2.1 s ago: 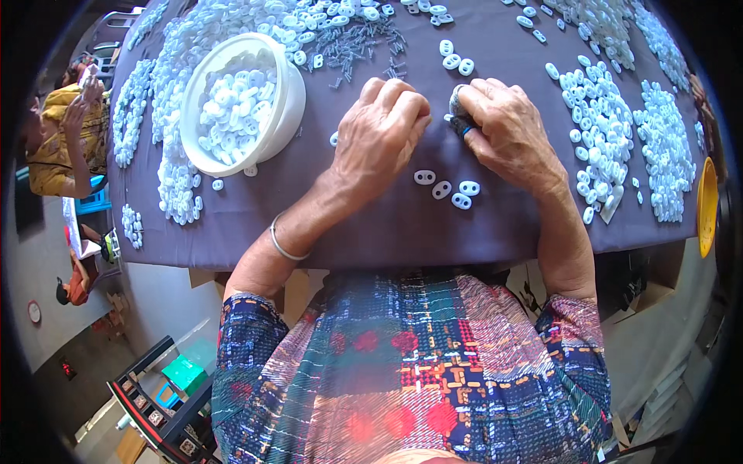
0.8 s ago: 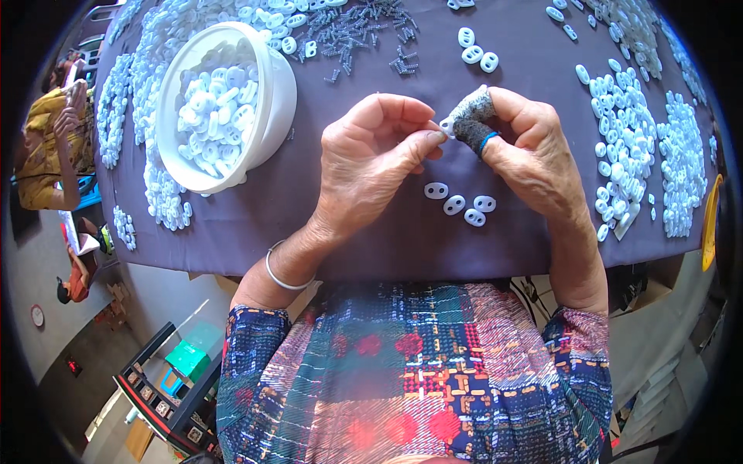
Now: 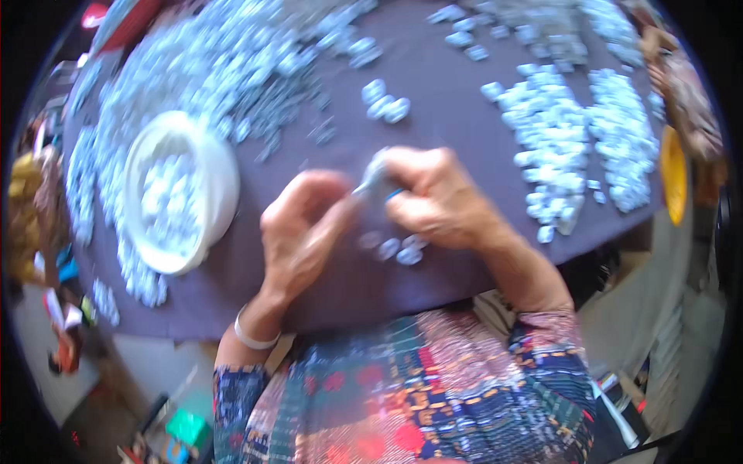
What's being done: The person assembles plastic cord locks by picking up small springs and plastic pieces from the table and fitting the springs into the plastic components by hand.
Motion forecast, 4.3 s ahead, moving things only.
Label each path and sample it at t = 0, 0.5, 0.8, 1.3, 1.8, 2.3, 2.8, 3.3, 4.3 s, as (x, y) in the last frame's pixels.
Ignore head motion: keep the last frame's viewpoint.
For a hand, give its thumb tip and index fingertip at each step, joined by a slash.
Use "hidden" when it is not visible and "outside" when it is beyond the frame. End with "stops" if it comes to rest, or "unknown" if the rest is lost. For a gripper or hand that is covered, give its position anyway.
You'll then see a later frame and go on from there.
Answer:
small white plastic cord lock plunger: (363, 189) (346, 190) (347, 191) (356, 179) (362, 180) (364, 178) (365, 191) stops
left hand: (350, 201)/(344, 191) (339, 204)/(331, 192) (336, 199)/(331, 189) (341, 187)/(338, 178) (355, 194)/(344, 165) (355, 193)/(351, 173) (357, 201)/(347, 177) (355, 199)/(346, 166) (360, 194)/(351, 194)
right hand: (396, 197)/(380, 185) (371, 198)/(376, 187) (369, 200)/(374, 188) (385, 187)/(364, 181) (383, 181)/(373, 182) (386, 180)/(375, 177) (390, 191)/(378, 187) stops

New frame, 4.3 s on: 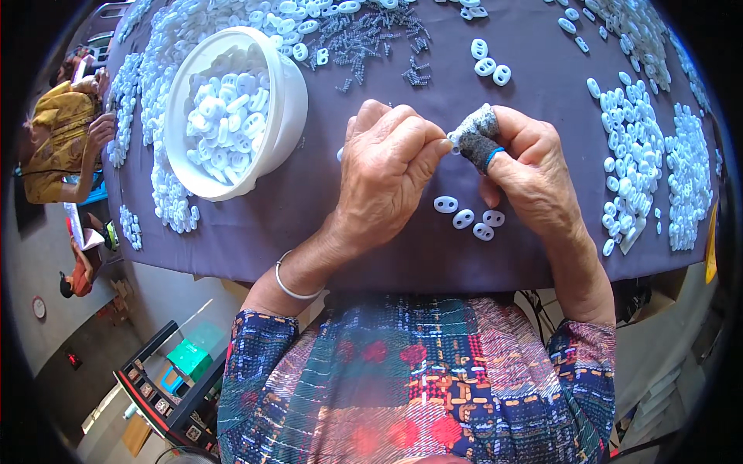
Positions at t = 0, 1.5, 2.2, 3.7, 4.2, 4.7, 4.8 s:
small white plastic cord lock plunger: (454, 142) (453, 122) (452, 129) (448, 140) (449, 139) (442, 145) (441, 144)
small metal coil spring: hidden (441, 123) (439, 130) (438, 142) (439, 141) hidden hidden
white oval plastic cord lock shell: (341, 154) (367, 155) (413, 132) (428, 145) stops
left hand: (447, 148)/(437, 146) (368, 155)/(357, 141) (391, 128)/(403, 115) (416, 144)/(420, 134) (418, 141)/(420, 134) stops
right hand: (477, 149)/(464, 146) (472, 123)/(459, 125) (475, 133)/(459, 129) (473, 147)/(458, 142) (477, 149)/(458, 141) (461, 149)/(452, 147) (461, 150)/(452, 151)

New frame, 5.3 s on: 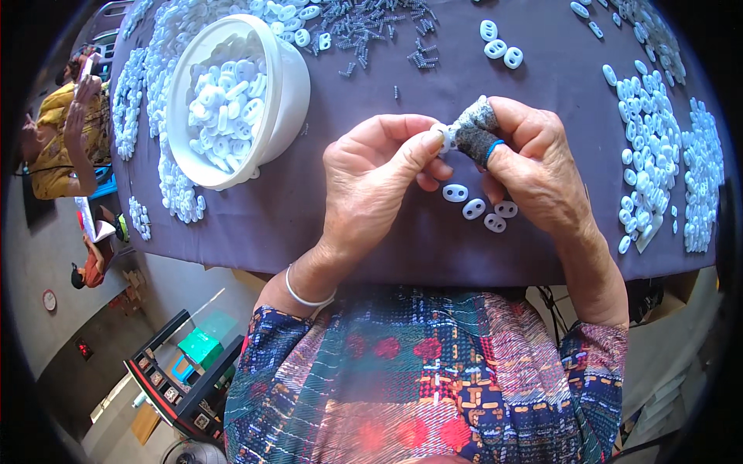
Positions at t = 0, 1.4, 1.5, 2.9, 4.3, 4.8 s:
white oval plastic cord lock shell: (442, 138) (429, 160) (425, 164) (414, 164) hidden hidden
left hand: (433, 135)/(434, 125) (416, 163)/(419, 145) (413, 167)/(416, 150) (394, 160)/(395, 149) (416, 167)/(408, 166) (417, 167)/(409, 170)
right hand: (481, 147)/(464, 144) (460, 157)/(453, 141) (458, 159)/(451, 143) (461, 170)/(443, 150) (460, 168)/(446, 154) (461, 169)/(446, 157)

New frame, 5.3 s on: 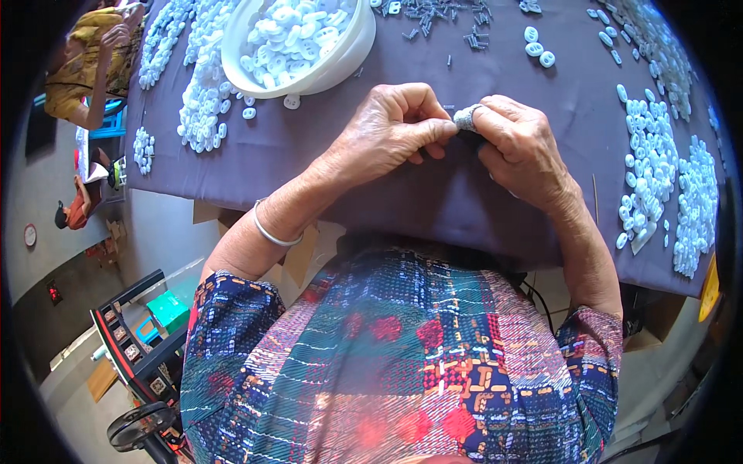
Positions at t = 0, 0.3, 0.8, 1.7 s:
white oval plastic cord lock shell: hidden hidden (453, 111) (476, 120)
left hand: (457, 128)/(446, 132) (455, 124)/(444, 129) (440, 104)/(443, 113) (461, 107)/(467, 114)
right hand: (490, 143)/(481, 126) (489, 139)/(478, 121) (484, 115)/(476, 99) (501, 118)/(489, 121)

